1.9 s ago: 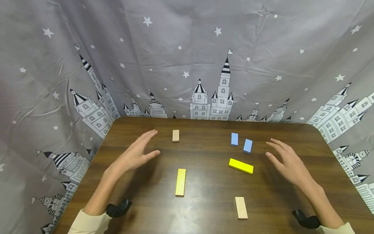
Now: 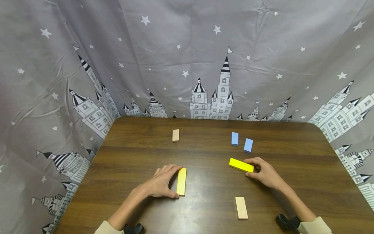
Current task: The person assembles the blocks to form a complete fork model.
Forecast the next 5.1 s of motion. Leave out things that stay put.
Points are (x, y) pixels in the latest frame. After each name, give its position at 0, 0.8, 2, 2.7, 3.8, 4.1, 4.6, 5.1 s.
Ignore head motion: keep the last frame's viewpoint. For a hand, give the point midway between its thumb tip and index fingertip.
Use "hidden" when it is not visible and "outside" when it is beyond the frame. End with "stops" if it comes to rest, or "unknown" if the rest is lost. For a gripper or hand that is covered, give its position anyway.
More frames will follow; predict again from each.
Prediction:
long yellow block: (182, 181) (190, 178) (209, 175) stops
long yellow block: (241, 165) (242, 164) (241, 165) (240, 164) (220, 155) (216, 154) (212, 155) (209, 157)
left hand: (174, 180) (182, 177) (202, 174) stops
right hand: (237, 167) (238, 166) (237, 166) (236, 165) (216, 156) (212, 154) (208, 155) (206, 157)

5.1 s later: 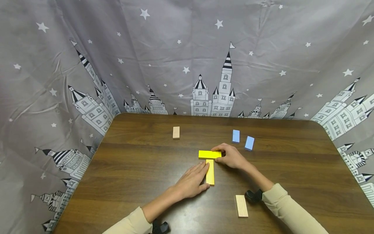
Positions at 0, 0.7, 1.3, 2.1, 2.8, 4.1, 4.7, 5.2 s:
medium natural wood block: (242, 205) (242, 205) (242, 205) (242, 205) (242, 205) (241, 205) (232, 199) (220, 196)
right hand: (206, 155) (206, 155) (206, 156) (218, 157) (235, 183) (233, 204) (225, 198) (214, 194)

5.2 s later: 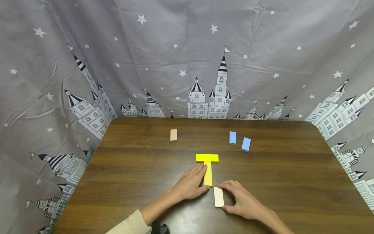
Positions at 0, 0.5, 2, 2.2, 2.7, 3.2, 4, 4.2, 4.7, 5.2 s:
medium natural wood block: (219, 197) (215, 196) (211, 196) stops
right hand: (213, 196) (209, 195) (205, 195) (205, 195) (205, 195) (204, 195) (208, 186) (218, 173) (237, 147) (240, 144)

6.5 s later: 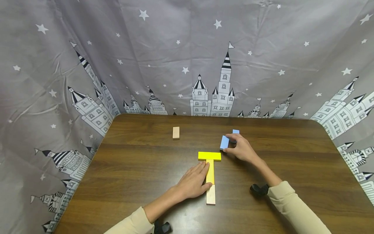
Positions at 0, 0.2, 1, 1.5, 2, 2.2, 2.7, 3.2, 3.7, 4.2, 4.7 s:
small blue block: (236, 133) (236, 133) (236, 133) (236, 133) (236, 133) (236, 133) (236, 133) (236, 133) (236, 133) (236, 136) (225, 137)
right hand: (218, 142) (215, 142) (212, 144) (212, 144) (212, 144) (212, 144) (212, 144) (220, 138) (229, 135) (229, 137) (218, 137)

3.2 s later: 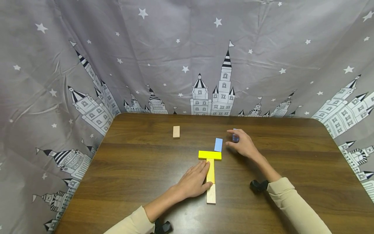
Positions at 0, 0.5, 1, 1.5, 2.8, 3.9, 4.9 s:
small blue block: (236, 136) (236, 136) (236, 135) (225, 136) (209, 142) stops
right hand: (220, 137) (230, 135) (229, 136) (218, 136) (204, 142) stops

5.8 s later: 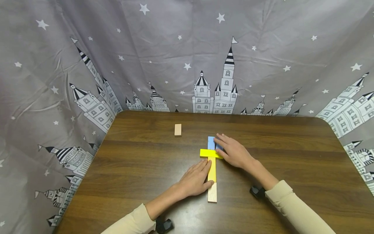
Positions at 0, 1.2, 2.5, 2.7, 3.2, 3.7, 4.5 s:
small natural wood block: (178, 130) (178, 130) (178, 130) (180, 132) (196, 136) (202, 140) (203, 141)

